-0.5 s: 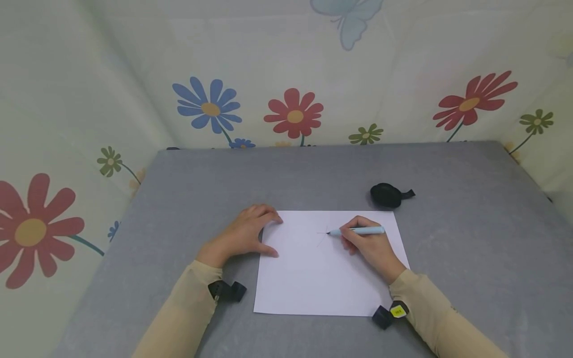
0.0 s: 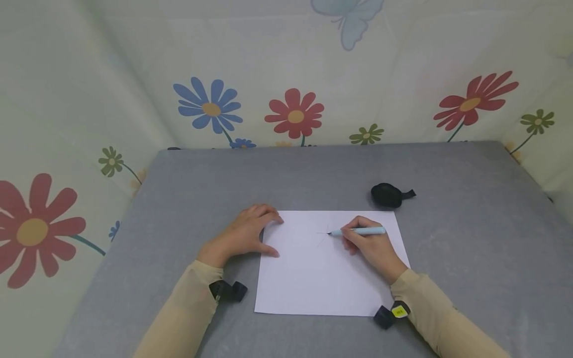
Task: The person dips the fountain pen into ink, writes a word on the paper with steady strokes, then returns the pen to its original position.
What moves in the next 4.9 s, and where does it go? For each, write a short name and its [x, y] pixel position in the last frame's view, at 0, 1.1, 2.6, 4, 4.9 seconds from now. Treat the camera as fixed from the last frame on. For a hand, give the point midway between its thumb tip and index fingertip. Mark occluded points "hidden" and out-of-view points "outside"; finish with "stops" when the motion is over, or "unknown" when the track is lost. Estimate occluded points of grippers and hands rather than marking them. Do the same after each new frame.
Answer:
light blue fountain pen: [357, 232] [363, 235] [374, 241] [380, 242] [382, 241]
right hand: [335, 231] [341, 234] [351, 240] [357, 239] [357, 238]

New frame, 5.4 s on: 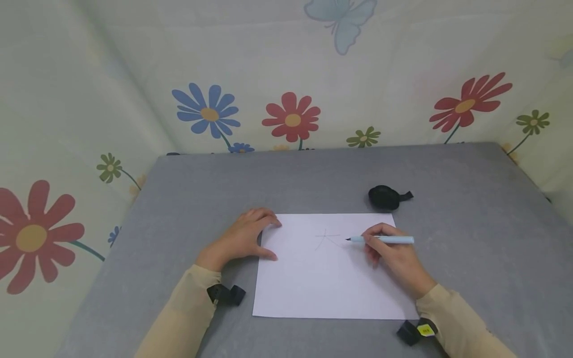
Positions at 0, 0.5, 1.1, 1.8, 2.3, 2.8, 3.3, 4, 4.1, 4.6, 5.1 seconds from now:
light blue fountain pen: [381, 240] [390, 229] [398, 218] [407, 210] [410, 205] [412, 203] [417, 206] [413, 211] stops
right hand: [356, 236] [363, 224] [380, 208] [391, 203] [402, 199] [406, 202] [411, 205] [406, 211] stops

